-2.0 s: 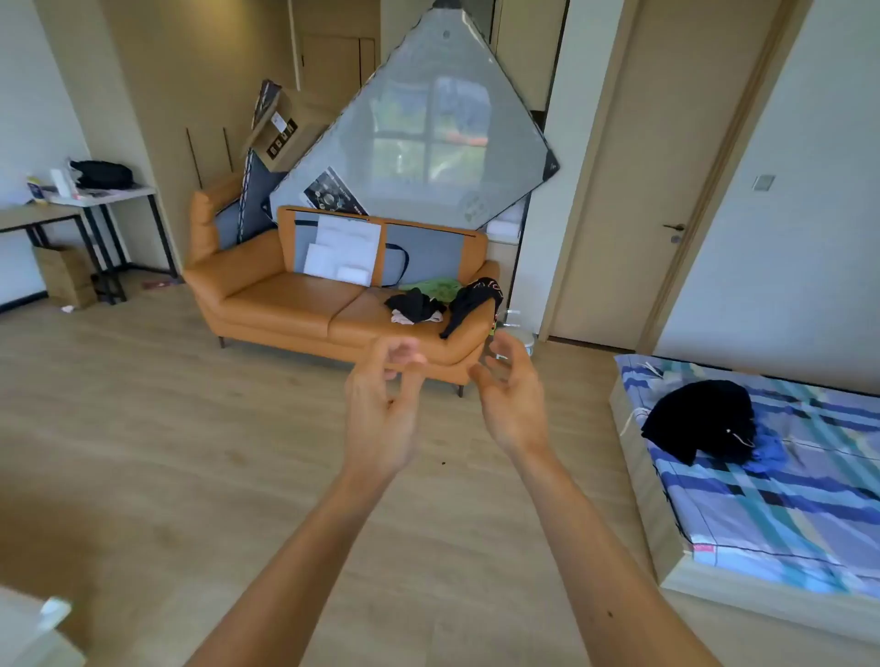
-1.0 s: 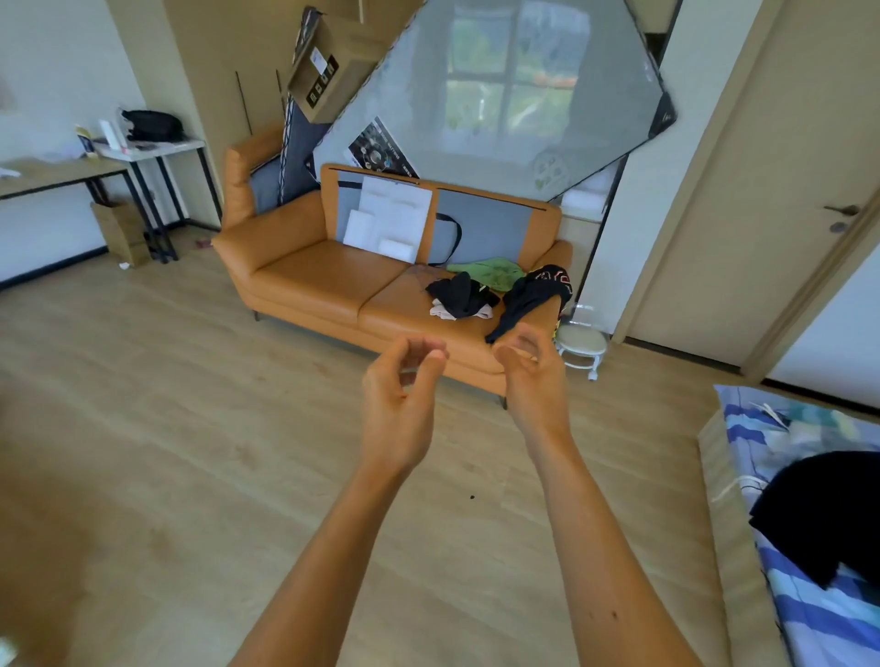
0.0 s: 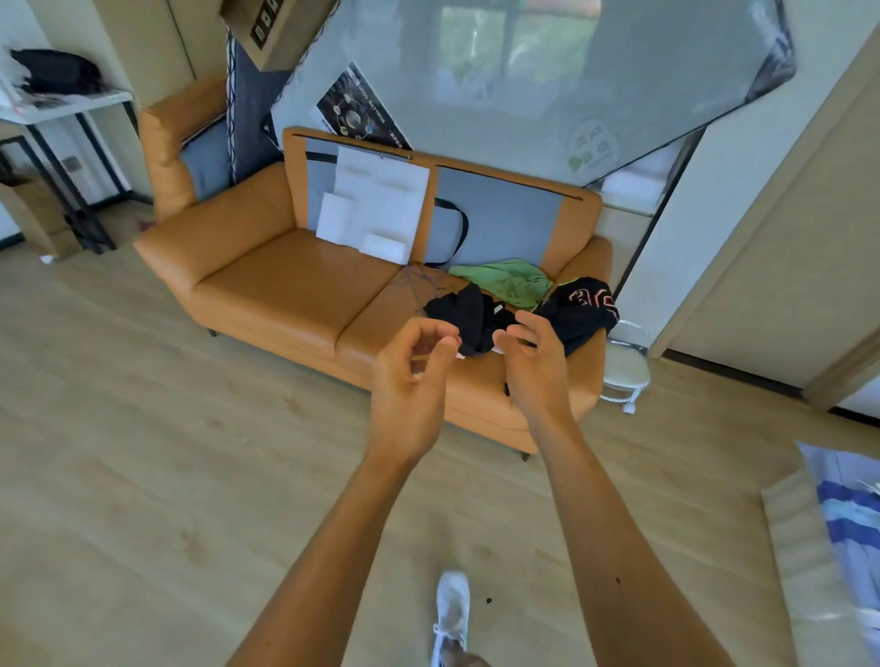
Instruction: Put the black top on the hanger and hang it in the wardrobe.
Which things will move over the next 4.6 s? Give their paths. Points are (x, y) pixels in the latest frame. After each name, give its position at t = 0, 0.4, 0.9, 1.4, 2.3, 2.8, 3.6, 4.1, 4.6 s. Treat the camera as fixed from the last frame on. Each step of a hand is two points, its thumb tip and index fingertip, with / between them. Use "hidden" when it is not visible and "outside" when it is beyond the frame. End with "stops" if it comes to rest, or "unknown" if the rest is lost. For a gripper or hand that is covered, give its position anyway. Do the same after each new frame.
black top with beige collar and sleeves: (470, 319) (470, 319) (470, 319) (470, 319) (468, 317) (469, 332) (462, 219) (442, 145) (435, 86)
left hand: (448, 340)/(461, 340) (441, 223)/(449, 225) (423, 183)/(429, 185) (427, 184)/(430, 187) (442, 236)/(445, 235) (444, 244)/(447, 243) (461, 193)/(455, 170) (436, 90)/(441, 85) (410, 25)/(417, 8)
right hand: (500, 328)/(517, 311) (476, 242)/(488, 235) (457, 213)/(467, 211) (454, 222)/(464, 223) (463, 305)/(479, 295) (468, 325)/(485, 315) (458, 173)/(458, 170) (477, 141)/(473, 131) (445, 125)/(440, 122)

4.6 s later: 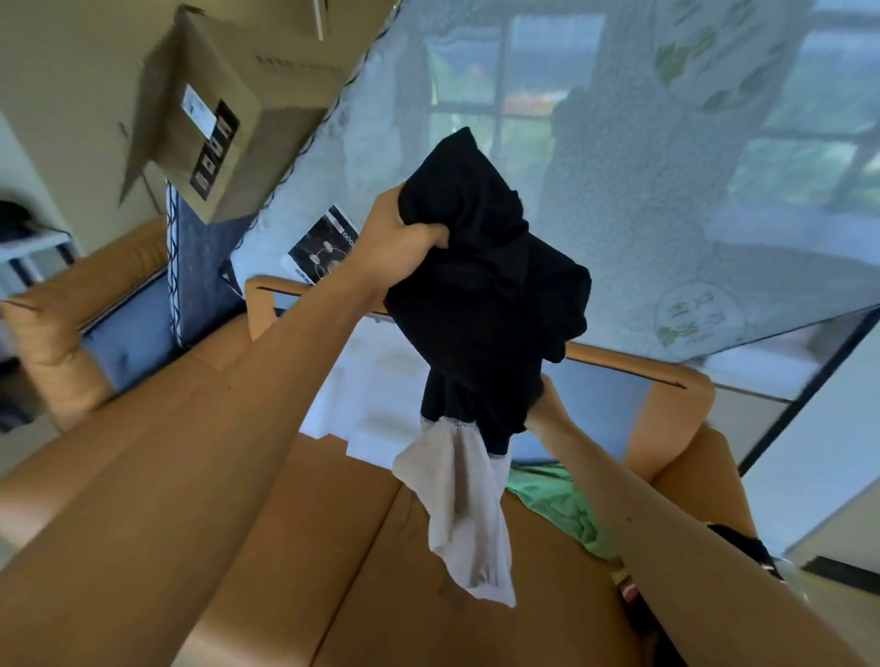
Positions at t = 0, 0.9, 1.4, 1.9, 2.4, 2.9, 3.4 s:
black top with beige collar and sleeves: (484, 323) (495, 401) (474, 374) (485, 399) (508, 408) (496, 390) (440, 386)
left hand: (439, 244)/(454, 208) (487, 276)/(499, 259) (479, 245)/(478, 236) (464, 358)/(463, 368) (479, 289)/(486, 277) (498, 178)/(517, 186) (403, 158)/(422, 176)
right hand: (505, 385)/(495, 383) (486, 254)/(498, 215) (526, 300)/(510, 298) (516, 201)/(500, 218) (530, 241)/(527, 284) (528, 322)/(512, 314) (566, 241)/(550, 229)

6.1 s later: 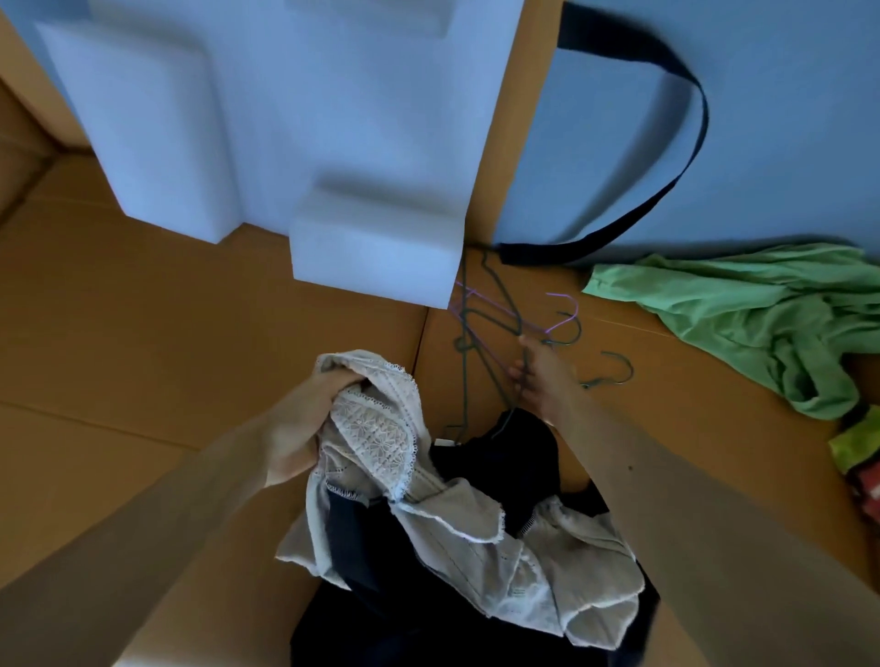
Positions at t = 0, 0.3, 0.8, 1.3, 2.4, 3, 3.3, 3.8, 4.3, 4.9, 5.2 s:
teal wire hanger: (495, 344) (546, 330) outside hidden hidden hidden hidden hidden hidden hidden hidden
left hand: (363, 377)/(374, 390) (388, 354)/(410, 387) unknown
right hand: (513, 334)/(519, 346) (577, 295)/(559, 333) outside unknown

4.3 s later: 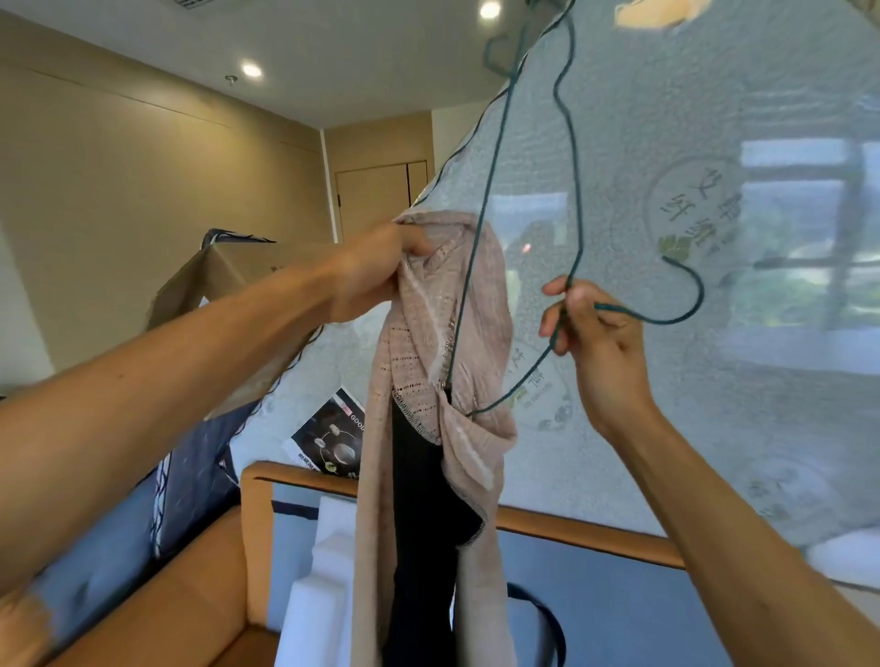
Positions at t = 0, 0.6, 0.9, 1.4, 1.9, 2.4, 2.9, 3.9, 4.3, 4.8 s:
black top with beige collar and sleeves: (437, 468) (429, 466) (440, 484) (452, 514) (494, 532) (530, 519) (497, 552) (480, 598) (468, 587) (437, 544)
teal wire hanger: (529, 268) (479, 366) (516, 403) (493, 380) (525, 363) (588, 342) (554, 375) (510, 429) (528, 398) (481, 318)
left hand: (429, 252)/(454, 246) (358, 264)/(369, 254) (369, 267)/(383, 260) (401, 292)/(414, 288) (419, 366)/(394, 344) (379, 336)/(375, 358) (380, 314)/(381, 353) (409, 324)/(413, 332) (397, 384)/(351, 410) (334, 321)/(298, 367)
right hand: (576, 287)/(546, 294) (517, 387)/(525, 425) (501, 419)/(522, 436) (491, 364)/(527, 389) (522, 340)/(550, 372) (583, 319)/(623, 354) (544, 352)/(601, 390) (497, 411)/(555, 446) (523, 375)/(554, 423) (601, 378)/(598, 302)

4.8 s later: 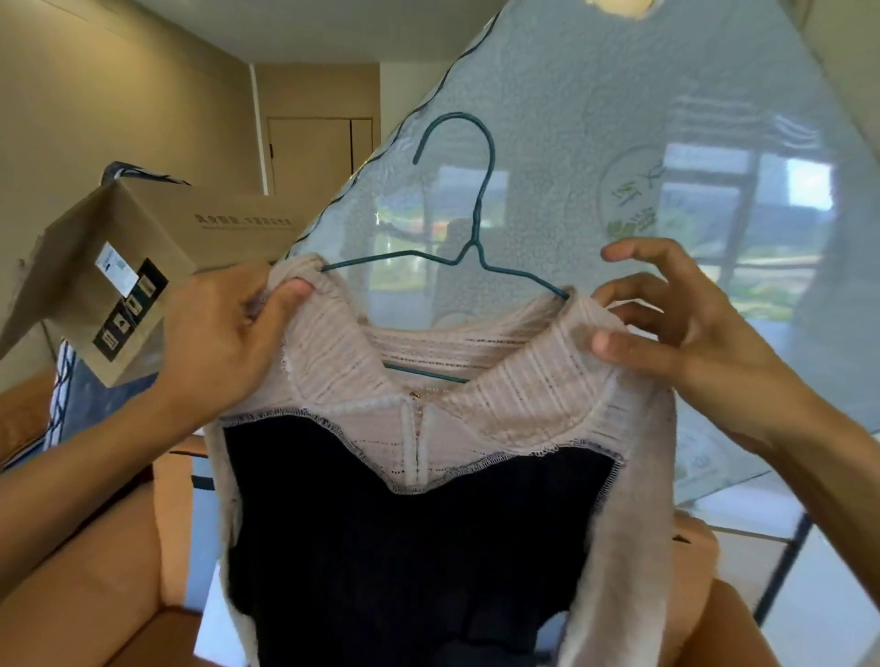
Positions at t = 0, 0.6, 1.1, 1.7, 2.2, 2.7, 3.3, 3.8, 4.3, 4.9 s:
black top with beige collar and sleeves: (419, 516) (432, 530) (465, 538) (430, 521) (435, 534) (275, 589) hidden hidden hidden hidden
teal wire hanger: (465, 282) (481, 323) (481, 319) (467, 288) (444, 269) (222, 236) hidden hidden hidden hidden
left hand: (301, 274)/(255, 325) (283, 282)/(309, 333) (316, 319)/(273, 364) (314, 297)/(285, 334) (272, 290)/(259, 326) outside unknown
right hand: (594, 347)/(591, 272) (595, 360)/(626, 410) (587, 343)/(594, 384) (624, 353)/(630, 370) (564, 313)/(542, 334) (412, 272)/(403, 304) unknown

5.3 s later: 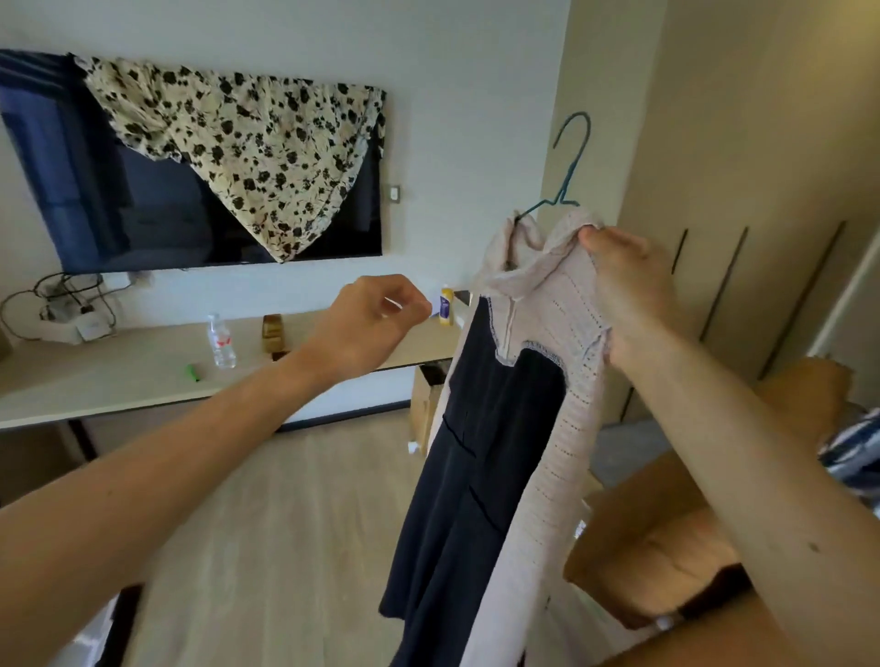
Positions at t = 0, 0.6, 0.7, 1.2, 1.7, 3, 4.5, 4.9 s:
black top with beige collar and sleeves: (495, 447) (523, 306) (529, 294) (558, 258) (615, 242) (763, 235) (792, 223) (811, 224)
teal wire hanger: (555, 209) (552, 198) (559, 191) (599, 179) (654, 180) (805, 196) (787, 199) (801, 198)
left hand: (430, 302)/(431, 314) (491, 238)/(497, 245) (502, 231)/(506, 237) (554, 217)/(555, 223) (626, 204)/(631, 208) (773, 202)/(771, 203) (776, 205)/(776, 204) (795, 205)/(800, 203)
right hand: (578, 228)/(567, 249) (561, 211)/(554, 228) (568, 203)/(567, 218) (609, 187)/(597, 198) (656, 187)/(649, 201) (831, 199)/(839, 210) unknown

